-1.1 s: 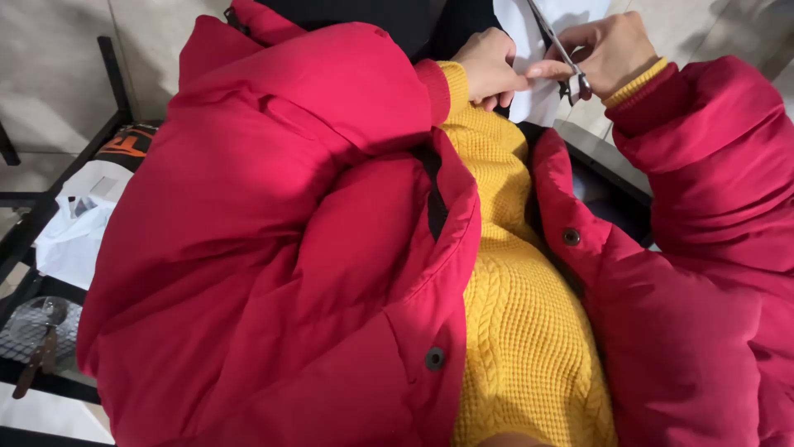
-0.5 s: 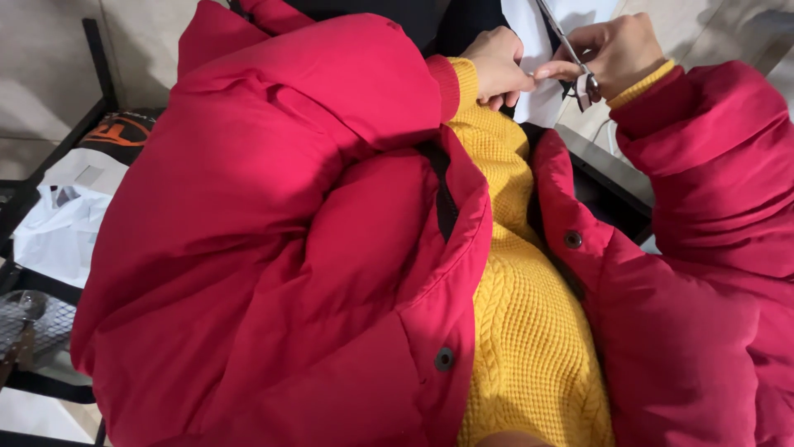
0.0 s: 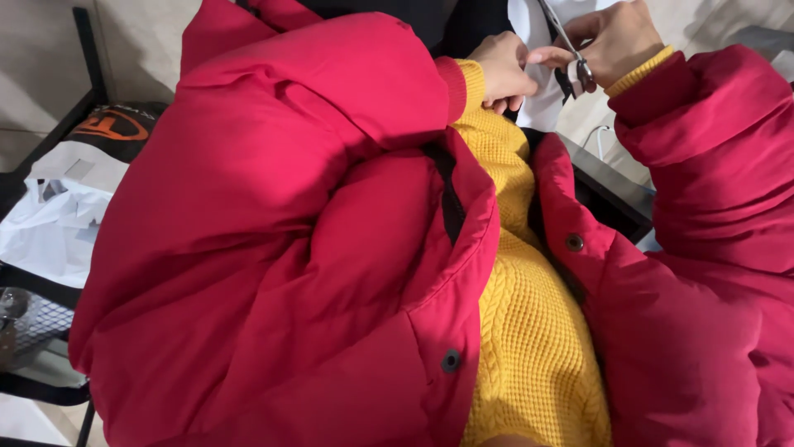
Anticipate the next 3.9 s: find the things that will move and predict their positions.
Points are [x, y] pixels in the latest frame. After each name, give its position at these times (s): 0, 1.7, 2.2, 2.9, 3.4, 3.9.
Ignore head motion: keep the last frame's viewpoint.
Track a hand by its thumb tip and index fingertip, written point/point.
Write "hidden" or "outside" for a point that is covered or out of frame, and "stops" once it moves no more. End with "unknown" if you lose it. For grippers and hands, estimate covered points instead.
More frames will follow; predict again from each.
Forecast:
metal scissors: [569, 46] [594, 36] [598, 44] [595, 48] [605, 41] [605, 35]
left hand: [529, 88]/[519, 89] outside outside outside outside outside
right hand: [533, 56]/[569, 67] [564, 53]/[571, 47] [567, 64]/[578, 56] [569, 74]/[580, 58] [580, 72]/[580, 59] [575, 66]/[579, 49]

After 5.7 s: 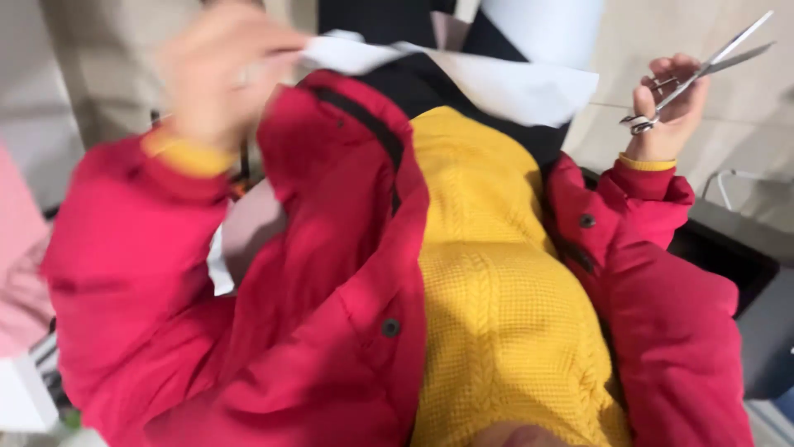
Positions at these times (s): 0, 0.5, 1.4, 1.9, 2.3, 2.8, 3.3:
metal scissors: [697, 75] [611, 135] [673, 115] [589, 100] [646, 81] [522, 143] [556, 136]
white fabric panel with blue stripe: [543, 25] [543, 25] [543, 25] [558, 36] [552, 14] [511, 19] [578, 30]
white fabric scrap strip: [465, 75] outside hidden hidden hidden hidden hidden
left hand: [288, 56]/[290, 47] outside [270, 155]/[284, 120] outside outside outside [476, 15]/outside
right hand: [635, 89]/[679, 57] [582, 108]/[619, 77] [639, 100]/[691, 75] [593, 94]/[567, 91] [619, 82]/[630, 81] [501, 161]/[507, 134] [535, 162]/[532, 131]

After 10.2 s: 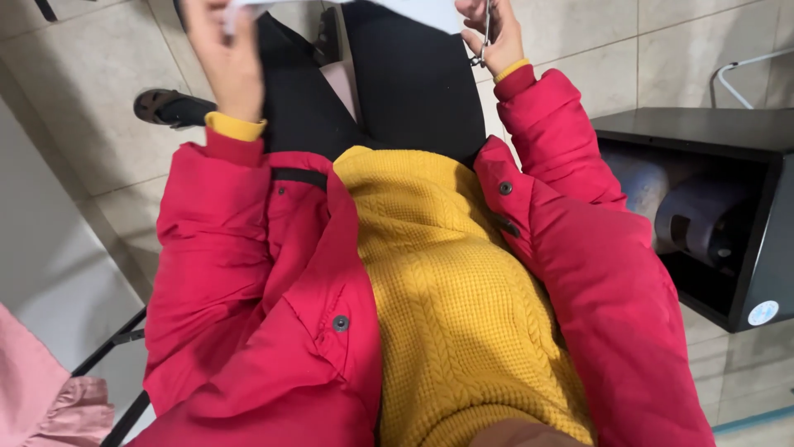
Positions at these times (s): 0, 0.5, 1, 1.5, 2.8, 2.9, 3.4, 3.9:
metal scissors: [486, 22] [524, 47] [573, 79] [472, 161] [459, 156] [455, 154] [453, 143] [450, 138]
white fabric panel with blue stripe: [397, 9] [442, 24] [489, 39] [396, 102] [397, 114] [398, 113] [398, 108] [403, 107]

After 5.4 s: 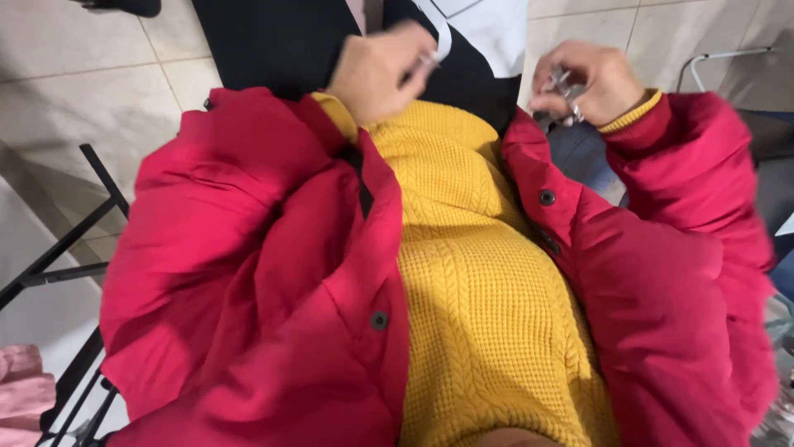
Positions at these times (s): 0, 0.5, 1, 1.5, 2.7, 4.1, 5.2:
metal scissors: [561, 84] [530, 53] [516, 97] [485, 66] [490, 70] [483, 68] [477, 62]
left hand: [431, 63]/[430, 57] [409, 16]/[416, 40] [419, 12]/[413, 36] [439, 25]/[433, 46] [445, 31]/[443, 47] [449, 40]/[448, 54] [429, 31]/[433, 50]
right hand: [532, 106]/[543, 81] [526, 62]/[530, 53] [491, 119]/[497, 88] [483, 108]/[481, 95] [479, 111]/[492, 101] [470, 102]/[486, 97] [466, 91]/[480, 90]

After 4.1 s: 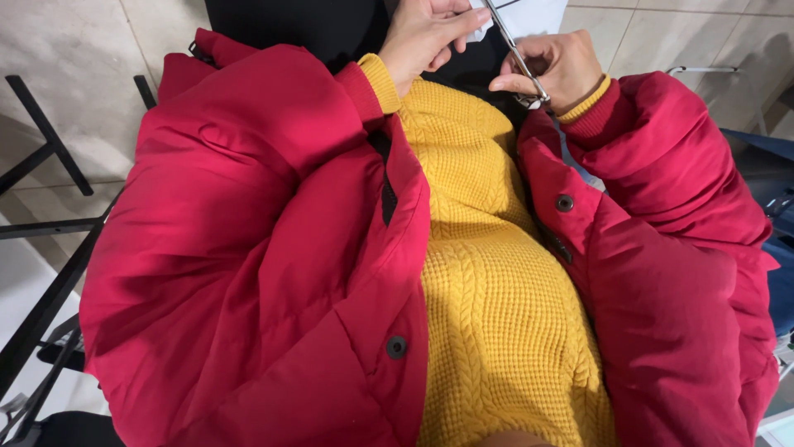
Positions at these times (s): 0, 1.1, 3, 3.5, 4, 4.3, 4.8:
metal scissors: [512, 48] [506, 40] [655, 19] [609, 43] [523, 73] [524, 67] [525, 64]
white fabric panel with blue stripe: [527, 16] [524, 7] [551, 15] [510, 5] [528, 20] stops
left hand: [483, 11]/[477, 26] outside/[459, 19] unknown
right hand: [494, 85]/[510, 81] [490, 72]/[504, 71] [627, 7]/[649, 11] [577, 53]/[603, 16] [518, 128]/[518, 105] [519, 116]/[518, 97] [515, 115]/[523, 95]

